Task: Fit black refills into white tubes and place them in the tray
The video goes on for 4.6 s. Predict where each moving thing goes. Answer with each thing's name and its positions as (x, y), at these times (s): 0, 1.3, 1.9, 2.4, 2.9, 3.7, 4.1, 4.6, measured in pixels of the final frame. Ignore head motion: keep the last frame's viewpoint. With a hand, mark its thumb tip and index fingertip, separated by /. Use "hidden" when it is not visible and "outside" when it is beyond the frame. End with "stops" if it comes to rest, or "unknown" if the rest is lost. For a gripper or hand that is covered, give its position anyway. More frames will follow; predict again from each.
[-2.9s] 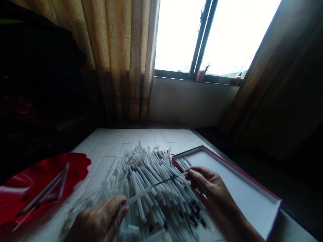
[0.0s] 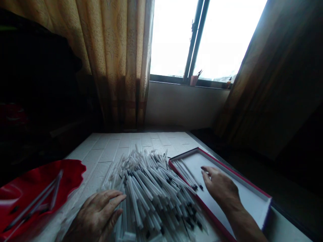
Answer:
translucent white pen tube: hidden (142, 202) (138, 196) (144, 205) (130, 186) (140, 222) (166, 189) hidden
left hand: (120, 212)/(125, 197) (117, 213)/(123, 202) (117, 214)/(120, 203) (120, 218)/(124, 207) (110, 205)/(112, 194) unknown
right hand: (203, 172)/(199, 168) (166, 199)/(163, 203) (175, 183)/(170, 175) (164, 198)/(165, 211) (187, 172)/(186, 172) (154, 226)/(151, 227) (177, 194)/(171, 197) (174, 180)/(171, 178)

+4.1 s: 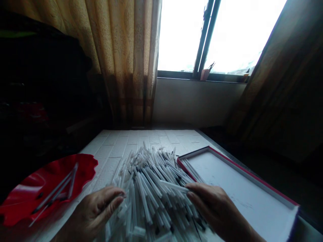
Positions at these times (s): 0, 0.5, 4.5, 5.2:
left hand: (121, 201)/(124, 203) (125, 201)/(130, 187) unknown
right hand: (188, 193)/(181, 196) (183, 179)/(180, 176) (170, 197)/(168, 203) (168, 200)/(165, 204)

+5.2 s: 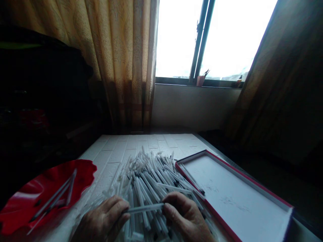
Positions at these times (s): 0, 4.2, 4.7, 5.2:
translucent white pen tube: (145, 208) (147, 235) (153, 226) (159, 216)
right hand: (165, 204)/(162, 209) outside unknown

